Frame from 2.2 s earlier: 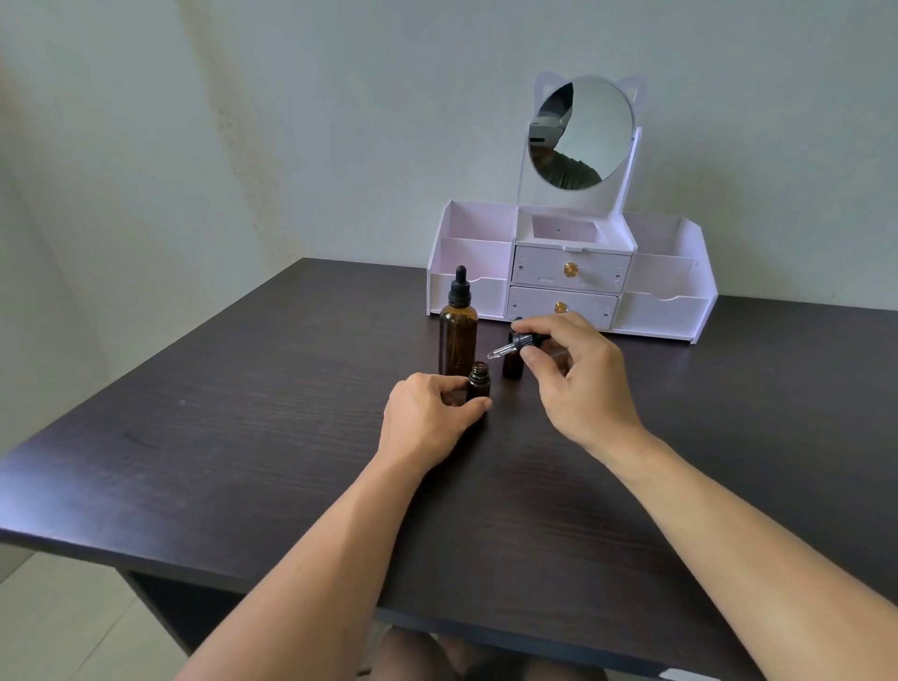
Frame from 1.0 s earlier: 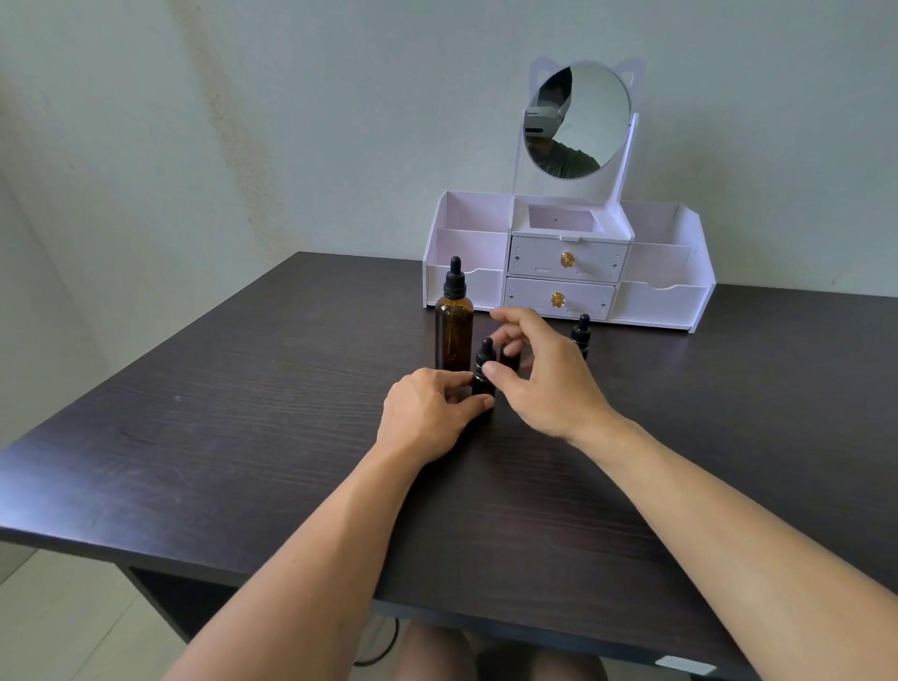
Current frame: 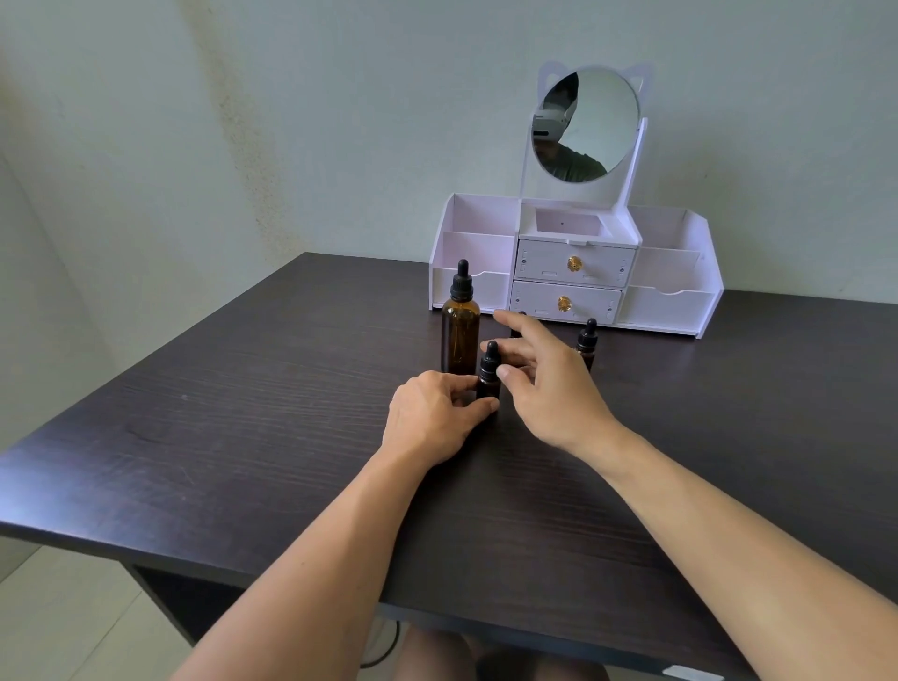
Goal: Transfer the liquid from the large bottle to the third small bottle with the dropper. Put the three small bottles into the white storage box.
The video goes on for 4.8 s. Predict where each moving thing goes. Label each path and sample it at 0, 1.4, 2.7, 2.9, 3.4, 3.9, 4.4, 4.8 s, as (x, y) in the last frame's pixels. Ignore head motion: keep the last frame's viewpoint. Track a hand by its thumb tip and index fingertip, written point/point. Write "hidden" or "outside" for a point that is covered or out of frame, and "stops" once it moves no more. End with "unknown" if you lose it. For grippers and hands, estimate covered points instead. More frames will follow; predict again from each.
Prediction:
small amber bottle: (488, 389) (490, 398) (491, 398) (491, 395) (544, 389) (549, 361) stops
small black dropper cap: (491, 361) (494, 367) (494, 368) (494, 370) (547, 363) (551, 338) stops
left hand: (493, 393)/(476, 372) (507, 407)/(483, 390) (504, 408)/(487, 388) (507, 409)/(485, 389) (558, 398)/(529, 378) (563, 367)/(529, 359) (569, 369)/(528, 359) (552, 394)/(522, 382)
right hand: (502, 367)/(493, 308) (493, 375)/(499, 318) (482, 380)/(512, 338) (511, 386)/(523, 358) (588, 430)/(574, 393) (611, 414)/(601, 386) (611, 412)/(601, 388) (608, 406)/(617, 375)

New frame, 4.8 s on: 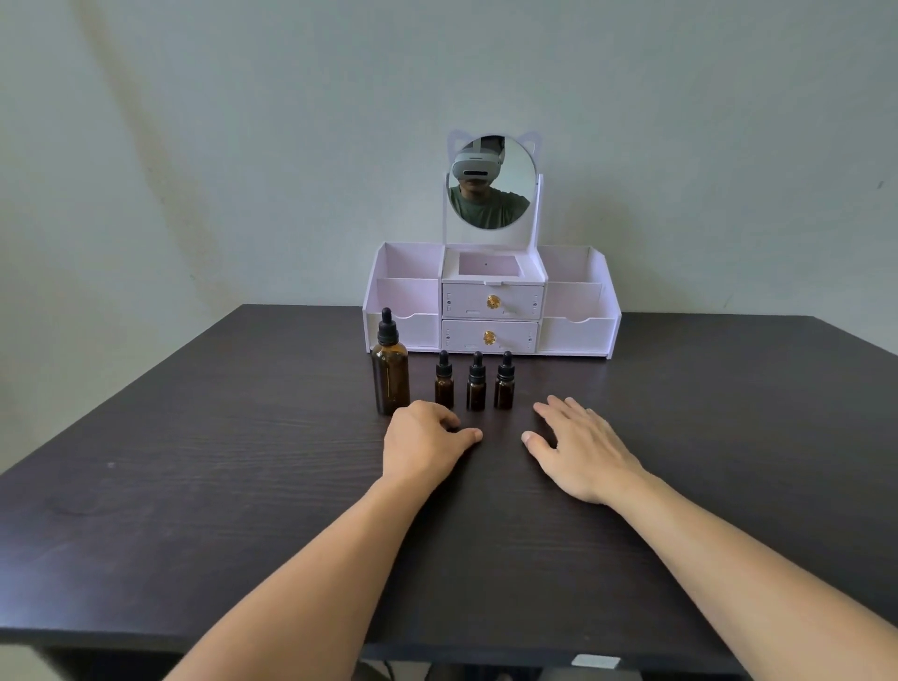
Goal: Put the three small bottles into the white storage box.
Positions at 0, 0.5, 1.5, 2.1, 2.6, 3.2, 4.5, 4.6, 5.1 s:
large amber dropper bottle: (390, 369) (390, 369) (389, 365) (408, 340) (417, 324) stops
small amber dropper bottle: (504, 383) (504, 383) (504, 383) (504, 383) (504, 383) (503, 380) (513, 261) stops
left hand: (477, 423)/(452, 415) (430, 427)/(369, 420) (420, 406)/(390, 382) (421, 373)/(400, 354) (426, 353)/(402, 349) (425, 382)/(401, 367) (429, 379)/(404, 359) stops
right hand: (527, 429)/(536, 399) (521, 417)/(537, 387) (509, 412)/(529, 383) (511, 411)/(528, 382) (509, 409)/(528, 381) (501, 389)/(504, 345) (509, 266)/(513, 249) (506, 272)/(511, 258) (515, 267)/(512, 249)

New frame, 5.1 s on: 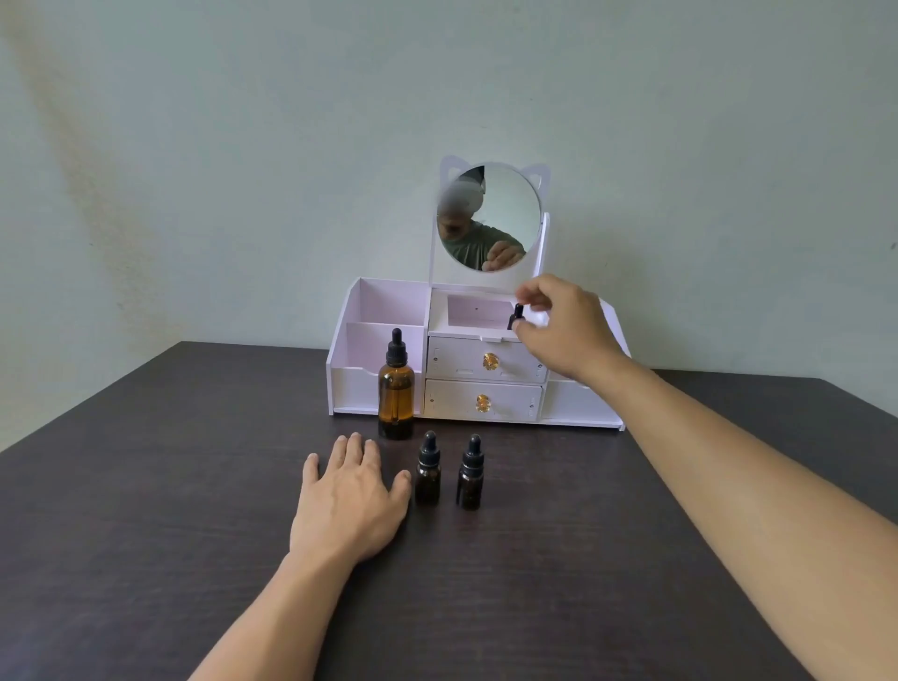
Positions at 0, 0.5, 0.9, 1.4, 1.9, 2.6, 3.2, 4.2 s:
small amber bottle: (470, 489) (475, 459) (484, 298) (468, 310) (456, 324) stops
small black dropper cap: (473, 455) (482, 423) (494, 265) (472, 279) (458, 312) stops
small amber dropper bottle: (428, 472) (428, 472) (428, 472) (428, 472) (428, 472) (426, 472) (492, 279) (485, 318)
right hand: (520, 324)/(516, 301) (476, 438)/(468, 425) (486, 275)/(484, 263) (465, 287)/(464, 274) (449, 323)/(451, 299) (419, 478)/(408, 442) (489, 269)/(487, 253) (475, 324)/(477, 303)

